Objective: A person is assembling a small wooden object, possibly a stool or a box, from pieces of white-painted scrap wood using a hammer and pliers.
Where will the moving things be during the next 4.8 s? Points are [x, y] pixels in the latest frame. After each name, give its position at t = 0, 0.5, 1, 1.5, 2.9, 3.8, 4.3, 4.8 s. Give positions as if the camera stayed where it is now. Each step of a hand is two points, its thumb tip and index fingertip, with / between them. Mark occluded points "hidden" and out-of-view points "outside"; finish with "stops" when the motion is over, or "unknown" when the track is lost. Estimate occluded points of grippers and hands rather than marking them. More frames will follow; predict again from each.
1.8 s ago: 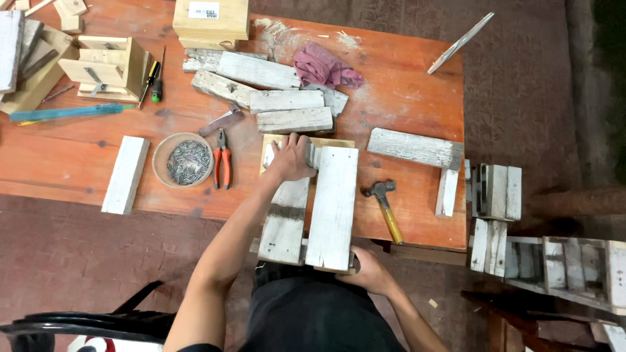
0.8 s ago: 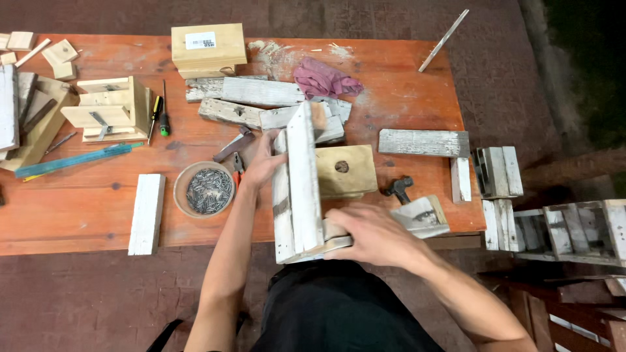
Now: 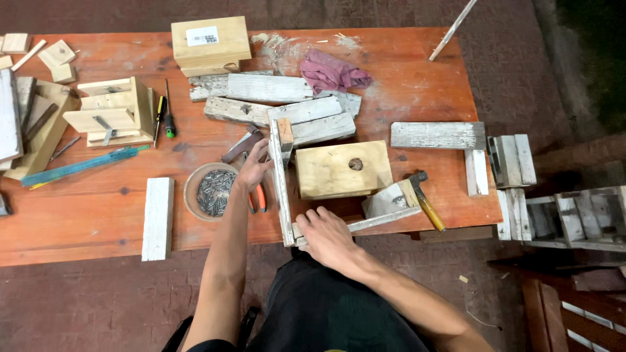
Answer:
white slatted wooden frame assembly: [313, 210] [307, 226] [308, 221] [312, 221] [319, 228] stops
left hand: [285, 159]/[274, 139] [267, 161]/[267, 159] [290, 157]/[275, 156] [283, 153]/[270, 154] [266, 145]/[260, 148] [261, 136]/[266, 144] [265, 140]/[260, 147] [257, 137]/[255, 143]
right hand: [305, 249]/[303, 226] [295, 257]/[294, 234] [292, 249]/[293, 226] [340, 208]/[347, 188] [397, 180]/[377, 211] [391, 179]/[375, 210] [390, 178]/[375, 212] [398, 176]/[382, 213]

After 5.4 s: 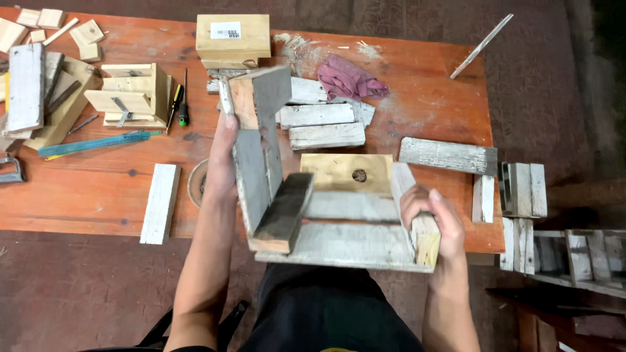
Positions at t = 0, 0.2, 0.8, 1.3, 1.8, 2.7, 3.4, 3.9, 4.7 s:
white slatted wooden frame assembly: [313, 207] [324, 187] [349, 166] [339, 170] [343, 169] [335, 163] [352, 153] [435, 160] [463, 180]
left hand: [234, 113]/[240, 99] [262, 112]/[247, 83] [278, 169]/[285, 96] [267, 191]/[282, 134] [272, 167]/[291, 127] [265, 156]/[259, 119] [296, 129]/[289, 90] [415, 143]/[396, 107] [440, 171]/[413, 143]
right hand: [438, 189]/[407, 229] [436, 175]/[413, 207] [436, 179]/[411, 202] [410, 186]/[420, 181] [407, 178]/[415, 173] [411, 164]/[411, 161] [429, 168]/[429, 167] [503, 177]/[491, 180] [523, 186]/[508, 195]

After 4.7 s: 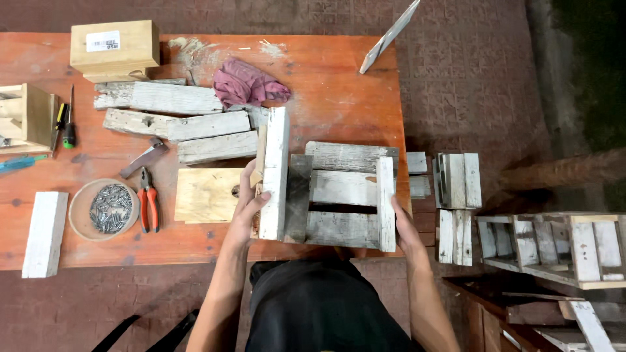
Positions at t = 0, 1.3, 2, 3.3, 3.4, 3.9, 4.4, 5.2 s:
white slatted wooden frame assembly: [323, 194] [324, 180] [327, 148] [311, 154] [313, 155] [314, 158] stops
weathered plank nailed to white block: [357, 158] [377, 118] [392, 92] [334, 90] [336, 90] [338, 90] [342, 87] [341, 83]
left hand: [266, 193]/[257, 161] [276, 184]/[264, 152] [288, 129]/[273, 105] [273, 128]/[264, 112] stops
right hand: [391, 194]/[393, 200] [407, 131]/[420, 133] [429, 128]/[428, 137] [391, 103]/[386, 110] [392, 104]/[386, 111] [396, 103]/[383, 109] [394, 97]/[379, 103] [396, 96]/[385, 98]

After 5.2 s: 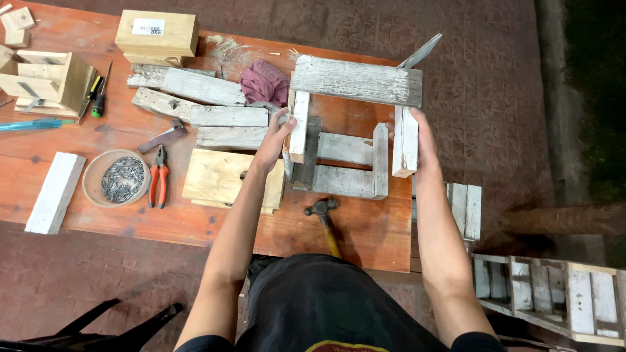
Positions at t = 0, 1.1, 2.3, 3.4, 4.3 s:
weathered plank nailed to white block: [365, 83] [366, 83] [406, 89] [402, 143] [400, 116]
left hand: [297, 116]/[288, 107] [296, 116]/[289, 107] [262, 116]/[264, 105] [394, 150]/[388, 113] [398, 63]/[389, 81]
right hand: [412, 106]/[401, 111] [412, 106]/[402, 109] [443, 124]/[433, 121] [415, 161]/[391, 155] [399, 174]/[431, 153]

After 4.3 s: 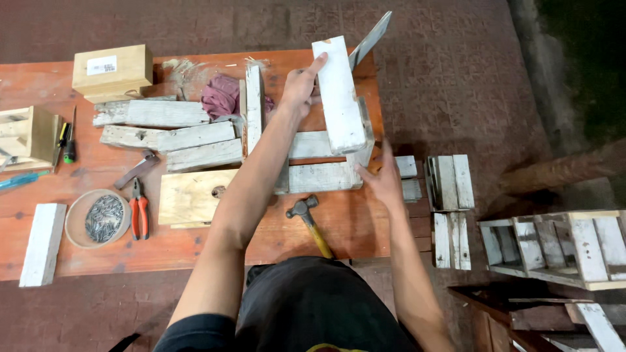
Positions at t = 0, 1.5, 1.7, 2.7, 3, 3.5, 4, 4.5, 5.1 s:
white slatted wooden frame assembly: [305, 152] [305, 152] [305, 152] [305, 152] [305, 152] [305, 152] [305, 152] [305, 152] [290, 141]
weathered plank nailed to white block: [344, 106] [370, 109] [372, 109] [370, 118] [375, 116] [370, 119] [362, 118] [362, 111] [354, 101]
left hand: [327, 54]/[325, 74] [312, 180]/[316, 180] [319, 182]/[324, 183] [320, 186]/[324, 189] [320, 188]/[324, 190] [312, 182]/[317, 183] [301, 139]/[301, 125] [363, 120]/[354, 126] [350, 104]/[347, 114]
right hand: [358, 163]/[388, 135] [365, 154]/[371, 146] [366, 155]/[374, 147] [365, 162]/[373, 158] [367, 167]/[374, 161] [368, 164]/[373, 159] [365, 162]/[372, 156] [356, 183]/[382, 169] [351, 167]/[354, 180]

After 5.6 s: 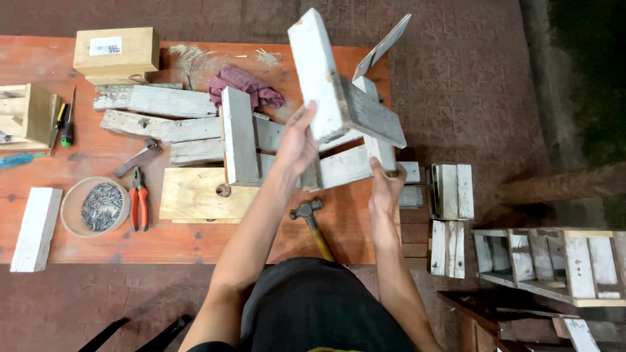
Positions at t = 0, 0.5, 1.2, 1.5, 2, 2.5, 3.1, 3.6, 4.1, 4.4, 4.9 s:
white slatted wooden frame assembly: [318, 161] [329, 157] [350, 151] [351, 149] [345, 156] [346, 159] [349, 151] stops
weathered plank nailed to white block: [344, 100] [286, 114] [276, 116] [278, 115] [280, 126] [281, 131] [273, 131] [255, 151] [218, 161] [225, 169] [252, 177]
left hand: [315, 100]/[324, 98] [223, 125]/[240, 122] [214, 123]/[234, 119] [216, 124]/[234, 120] [217, 135]/[233, 132] [219, 140]/[231, 138] [209, 144]/[222, 139] [197, 164]/[210, 158] [169, 171]/[177, 166] [174, 172]/[185, 169] [208, 187]/[216, 178]
right hand: [371, 156]/[393, 162] [375, 143]/[404, 146] [395, 136]/[423, 142] [377, 136]/[416, 138] [358, 163]/[401, 161] [355, 164]/[402, 153] [345, 176]/[394, 155] [258, 216]/[272, 193] [241, 196]/[268, 187] [302, 201]/[304, 198] [349, 188]/[371, 177]

